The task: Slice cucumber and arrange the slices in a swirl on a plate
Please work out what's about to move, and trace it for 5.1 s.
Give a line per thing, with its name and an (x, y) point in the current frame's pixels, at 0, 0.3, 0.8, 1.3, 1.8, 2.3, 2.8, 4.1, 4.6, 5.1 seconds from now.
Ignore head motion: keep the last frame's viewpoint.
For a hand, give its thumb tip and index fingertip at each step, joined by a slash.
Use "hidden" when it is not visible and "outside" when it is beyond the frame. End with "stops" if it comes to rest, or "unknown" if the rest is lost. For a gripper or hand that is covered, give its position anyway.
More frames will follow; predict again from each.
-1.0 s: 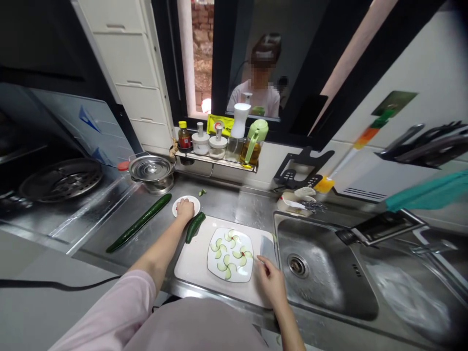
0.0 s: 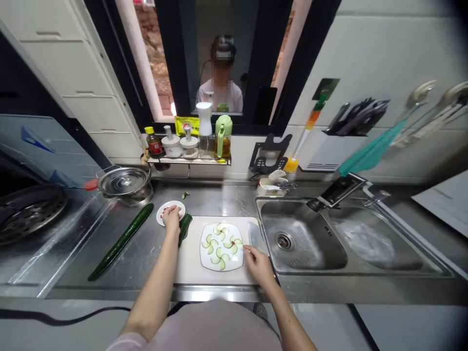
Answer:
left hand: (180, 207)/(177, 205) (216, 232)/(214, 227) (221, 253)/(220, 249) (221, 256)/(221, 251) (209, 254)/(210, 247) (215, 254)/(216, 251) (216, 254)/(218, 253) (215, 252)/(217, 251) (198, 227)/(199, 225) (170, 212)/(172, 212)
right hand: (246, 252)/(242, 247) (235, 246)/(231, 245) (224, 255)/(221, 257) (223, 257)/(221, 260) (228, 259)/(226, 259) (222, 258)/(222, 259) (221, 257)/(221, 257) (226, 251)/(225, 252) (236, 245)/(233, 243) (240, 244)/(238, 244)

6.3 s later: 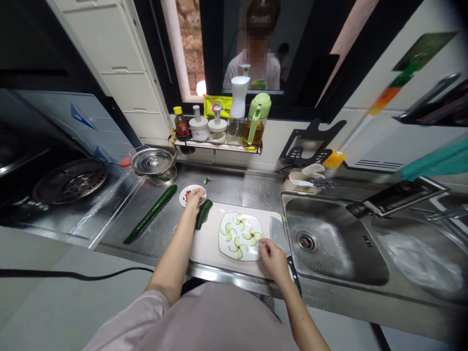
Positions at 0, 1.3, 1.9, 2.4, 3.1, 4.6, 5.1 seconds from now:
right hand: (261, 243)/(258, 242) (237, 224)/(235, 227) (234, 230)/(233, 232) (230, 229)/(230, 232) (230, 229)/(230, 231) (268, 252)/(266, 247) (259, 254)/(260, 247)

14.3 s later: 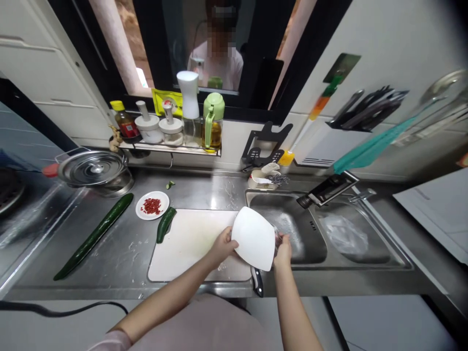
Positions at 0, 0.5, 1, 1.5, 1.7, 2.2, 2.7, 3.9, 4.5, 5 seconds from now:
white square plate: (254, 238) (225, 205) (218, 196) stops
short cucumber piece: (165, 224) (165, 224) (165, 224) (165, 224) (165, 224) (165, 224) (165, 224) (170, 217) (176, 221) (194, 240)
black-handled cleaver: (256, 276) (256, 276) (256, 276) (256, 276) (256, 276) (256, 276) (256, 276) (248, 247) (247, 250) (236, 246)
left hand: (241, 243)/(240, 232) (214, 213)/(212, 206) (205, 204)/(202, 201) (203, 202)/(200, 199) (203, 202)/(199, 198) (203, 203)/(199, 198) (200, 201)/(196, 196) (173, 224)/(166, 212) (177, 226)/(173, 220) (191, 244)/(191, 235)
right hand: (284, 230)/(275, 232) (242, 213)/(244, 212) (233, 203)/(235, 201) (231, 201)/(231, 198) (231, 201)/(231, 198) (232, 202)/(231, 198) (234, 198)/(237, 195) (251, 256)/(253, 249) (251, 261)/(253, 253) (244, 259)/(243, 251)

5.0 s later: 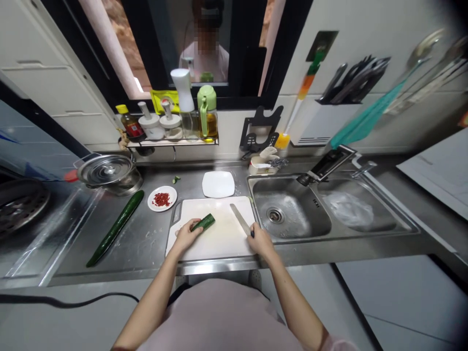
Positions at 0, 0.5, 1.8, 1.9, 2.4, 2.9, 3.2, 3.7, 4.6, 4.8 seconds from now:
black-handled cleaver: (241, 220) (242, 221) (215, 223) (213, 224) (211, 225) stops
right hand: (251, 237)/(250, 230) (248, 234)/(248, 231) (226, 238)/(225, 237) (225, 238)/(225, 237) (223, 240)/(221, 239) (225, 240)/(220, 238) (224, 241)/(220, 239) (224, 241)/(220, 239) (224, 239)/(220, 238) (223, 238)/(219, 236)

